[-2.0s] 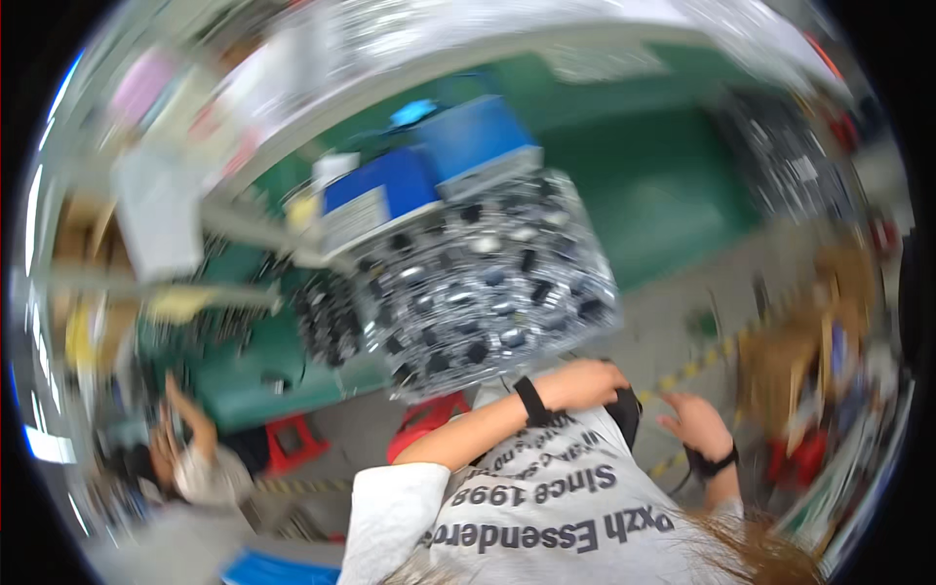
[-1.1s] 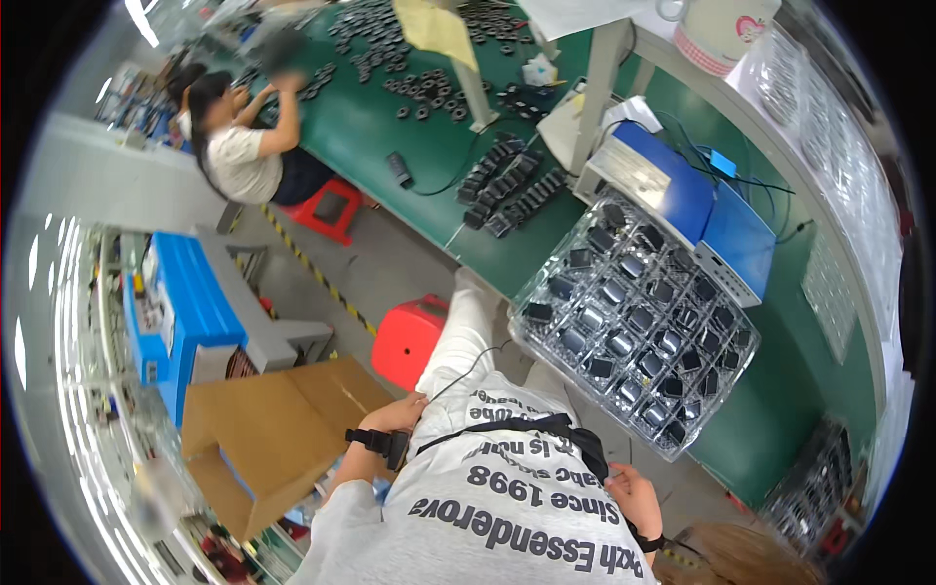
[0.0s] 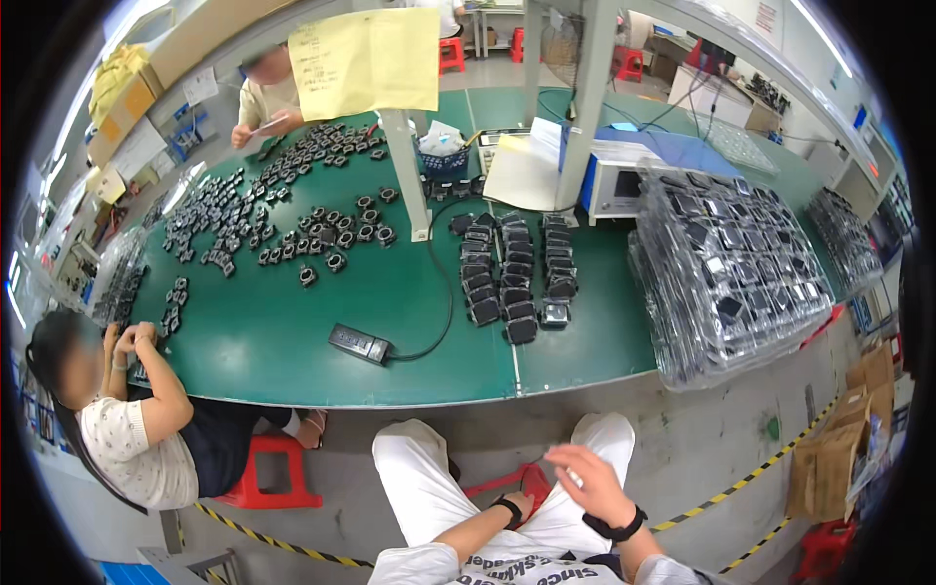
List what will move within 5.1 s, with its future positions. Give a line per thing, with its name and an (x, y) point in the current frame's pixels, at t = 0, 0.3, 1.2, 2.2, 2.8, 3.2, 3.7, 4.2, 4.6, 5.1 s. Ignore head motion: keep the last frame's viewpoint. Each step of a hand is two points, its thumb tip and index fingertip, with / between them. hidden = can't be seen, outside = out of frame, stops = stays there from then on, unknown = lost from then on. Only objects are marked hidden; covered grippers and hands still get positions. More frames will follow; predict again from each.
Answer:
red plastic stool: (524, 486) (528, 484) (496, 451) (469, 446) stops
USB hub with cable: (360, 344) (360, 344) (360, 344) (417, 365) (390, 362) stops
square black smartwatch body: (522, 331) (522, 331) (522, 331) (538, 359) (525, 372) (423, 365) (413, 365) (407, 374) (416, 379) (418, 378)
square black smartwatch body: (484, 312) (484, 312) (484, 312) (484, 312) (458, 321) (368, 379) (371, 371) (374, 377) (383, 384) (385, 384)
left hand: (534, 517)/(522, 500) (527, 514)/(541, 474) (495, 432)/(500, 422) (443, 378)/(443, 338) (460, 331)/(447, 319) (368, 375)/(370, 371) (379, 370)/(379, 364) (378, 372)/(378, 367) (387, 381)/(388, 376) (399, 389)/(395, 372)
right hand: (561, 469)/(552, 455) (599, 391)/(591, 376) (598, 332)/(596, 329) (546, 382)/(541, 348) (529, 395)/(525, 360) (430, 391)/(423, 349) (423, 388)/(412, 351) (425, 398)/(414, 362) stops

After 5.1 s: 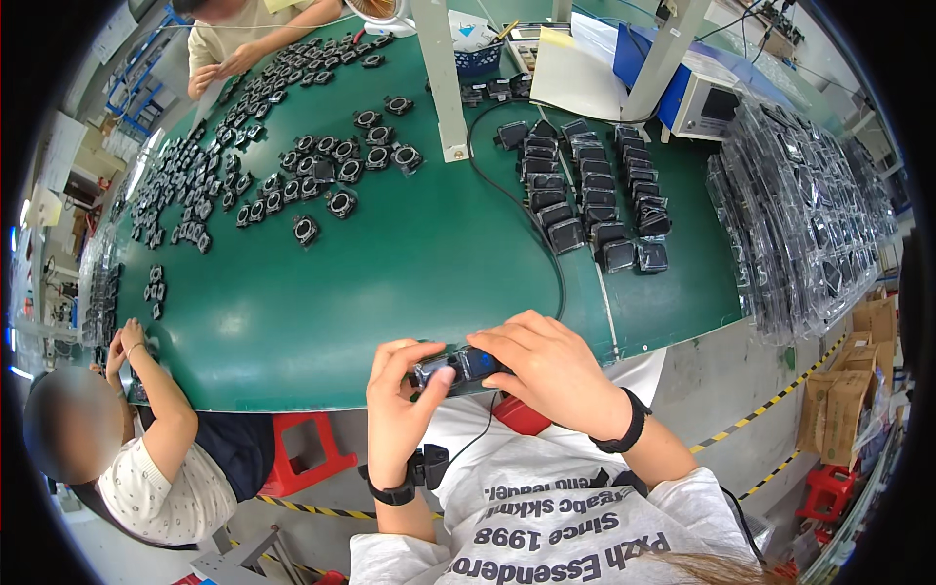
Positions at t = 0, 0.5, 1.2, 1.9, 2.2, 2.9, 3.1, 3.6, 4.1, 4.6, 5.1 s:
square black smartwatch body: (480, 361) (476, 364) (437, 301) stops
square black smartwatch body: (433, 373) (445, 371) (393, 307) stops
square black smartwatch body: (617, 256) (617, 256) (617, 256) (605, 270) (611, 270) (630, 335) (630, 336) (509, 359) (498, 354) (486, 358) (482, 358)
square black smartwatch body: (566, 235) (566, 235) (566, 235) (566, 235) (566, 235) (579, 269) (584, 281) (427, 376) (436, 374) stops
left hand: (449, 371)/(439, 349) (461, 390)/(445, 349) (414, 327)/(388, 287) (560, 235)/(543, 216) (520, 229)/(499, 224) (585, 272)/(581, 255) (595, 299)/(585, 268) (425, 363)/(421, 352) (443, 358)/(438, 356) (449, 362)/(444, 351) (467, 387)/(447, 345)
right hand: (492, 383)/(476, 338) (497, 382)/(480, 341) (471, 324)/(468, 276) (613, 291)/(612, 255) (611, 290)/(615, 250) (627, 357)/(638, 315) (625, 362)/(636, 316) (519, 384)/(505, 334) (509, 375)/(489, 334) (502, 378)/(480, 338) (501, 378)/(477, 334)

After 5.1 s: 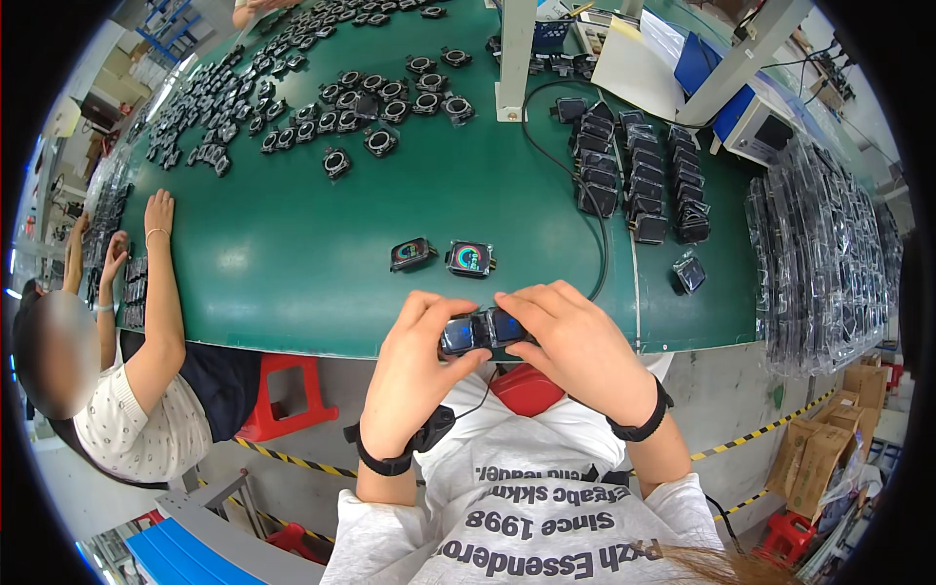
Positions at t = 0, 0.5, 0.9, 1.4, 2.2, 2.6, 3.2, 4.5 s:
square black smartwatch body: (468, 257) (468, 257) (477, 244) (488, 228) (524, 228) stops
square black smartwatch body: (411, 254) (411, 254) (419, 249) (428, 243) (457, 233) stops
square black smartwatch body: (506, 325) (501, 293) (459, 261) (491, 255) hidden hidden (522, 255) (522, 255)
square black smartwatch body: (462, 335) (396, 275) (403, 265) (437, 261) (460, 259) stops
square black smartwatch body: (649, 228) (649, 228) (649, 228) (649, 228) (635, 234) (624, 248) (613, 295) (515, 326)
square black smartwatch body: (597, 200) (597, 200) (597, 200) (597, 200) (590, 210) (584, 218) (456, 335) (456, 330)
left hand: (483, 354)/(471, 306) (433, 287)/(411, 252) (431, 281)/(413, 237) (447, 271)/(441, 226) (597, 210)/(597, 180) (597, 212)/(579, 185) (461, 325)/(459, 309) (472, 323)/(464, 310)
right hand: (520, 350)/(505, 299) (507, 324)/(503, 274) (477, 288)/(468, 239) (497, 259)/(486, 218) (637, 254)/(641, 222) (649, 255)/(632, 230) (633, 308)/(617, 276) (518, 350)/(516, 308)

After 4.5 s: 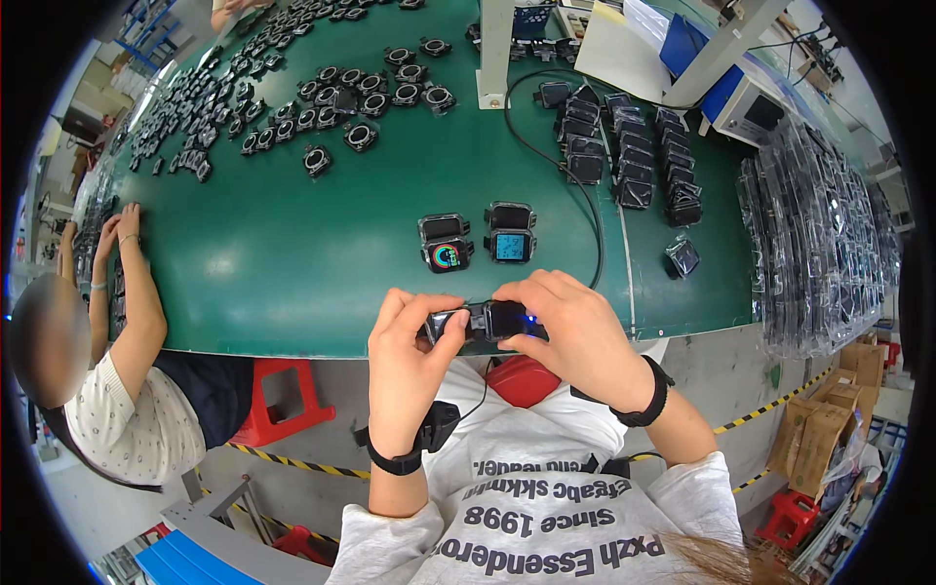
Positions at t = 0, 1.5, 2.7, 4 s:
square black smartwatch body: (506, 317) (494, 297) (526, 264) (526, 264)
square black smartwatch body: (446, 325) (427, 286) (448, 263) (448, 263)
square black smartwatch body: (682, 257) (682, 257) (677, 256) (435, 326)
square black smartwatch body: (684, 212) (684, 212) (699, 243) (530, 317)
left hand: (462, 317)/(453, 303) (440, 283)/(443, 253) (667, 292)/(682, 257) (440, 313)/(438, 302)
right hand: (511, 342)/(506, 299) (513, 318)/(493, 275) (699, 260)/(698, 226) (528, 352)/(519, 293)

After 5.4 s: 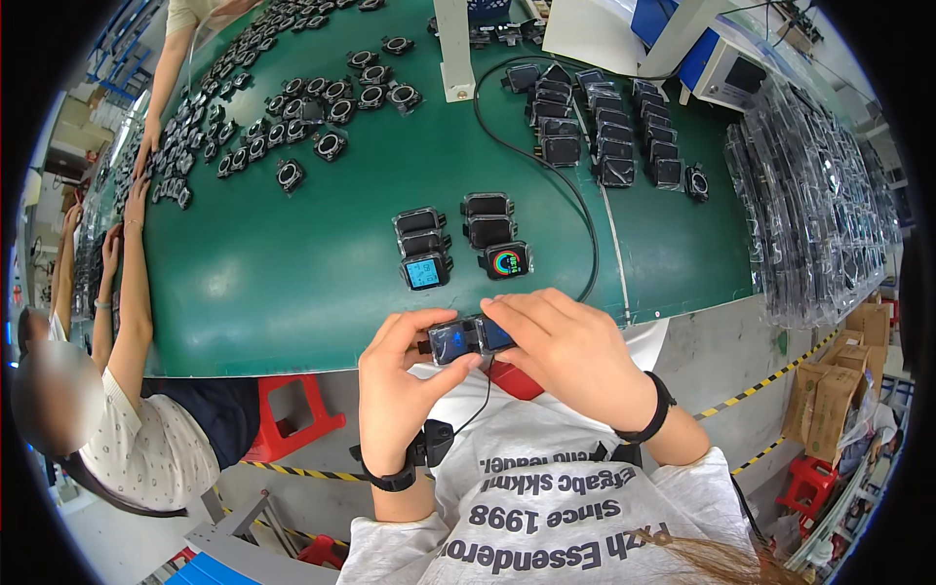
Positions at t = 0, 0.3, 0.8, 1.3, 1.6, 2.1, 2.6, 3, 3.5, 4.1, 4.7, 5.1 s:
square black smartwatch body: (450, 341) (446, 338) (421, 294) (422, 284) stops
square black smartwatch body: (494, 333) (496, 333) (517, 270) (512, 283) stops
square black smartwatch body: (617, 173) (617, 173) (617, 173) (615, 167) (622, 173) (514, 320) (483, 325) (441, 340) (443, 337) (441, 336) (451, 338) (409, 317)
square black smartwatch body: hidden hidden (619, 151) (599, 202) (582, 241) (542, 323) (511, 324) (533, 325) (510, 332) (498, 332) (495, 334) (533, 280)
left hand: (471, 353)/(451, 314) (467, 352)/(441, 313) (433, 298)/(425, 276) (434, 286)/(413, 253) (422, 292)/(403, 263) (526, 330)/(511, 278) (500, 338)/(473, 304) (431, 325)/(426, 321) (451, 321)/(433, 326) (451, 323)/(432, 330) (475, 353)/(450, 309) (438, 326)/(407, 291)
right hand: (511, 360)/(489, 307) (509, 358)/(501, 298) (526, 289)/(507, 245) (612, 180)/(603, 131) (617, 191)/(613, 152) (528, 354)/(521, 307) (517, 341)/(505, 295) (540, 351)/(525, 292) (521, 357)/(499, 310) (515, 355)/(494, 310) (511, 357)/(490, 304) (537, 309)/(522, 256)

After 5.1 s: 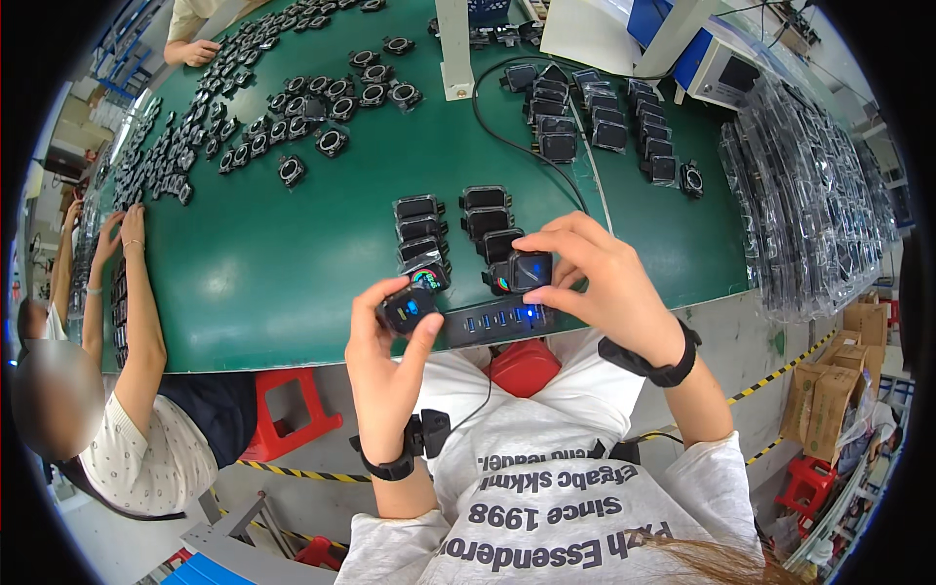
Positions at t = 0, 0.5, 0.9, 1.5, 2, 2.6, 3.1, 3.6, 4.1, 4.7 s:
square black smartwatch body: (408, 309) (428, 281) stops
square black smartwatch body: (531, 271) (507, 266) stops
square black smartwatch body: (557, 146) (557, 146) (558, 144) (528, 242) (489, 294) (430, 321) (448, 336) (445, 332) (449, 333) (433, 316)
square black smartwatch body: (554, 127) (554, 127) (554, 125) (536, 226) (525, 288) (541, 284) (524, 315) (500, 322) (498, 321) (506, 304)
left hand: (437, 318)/(406, 283) (421, 293)/(424, 264) (419, 282)/(405, 251) (482, 314)/(442, 261) (500, 302)/(484, 271) (426, 305)/(421, 275) (453, 318)/(439, 322) (458, 314)/(438, 322) (470, 336)/(450, 303) (456, 330)/(436, 286)
right hand: (535, 300)/(520, 248) (522, 274)/(517, 248) (570, 144)/(560, 110) (530, 261)/(534, 167) (535, 321)/(503, 258) (540, 320)/(529, 258) (527, 346)/(515, 290) (514, 347)/(498, 300) (510, 348)/(497, 293) (518, 331)/(509, 279)

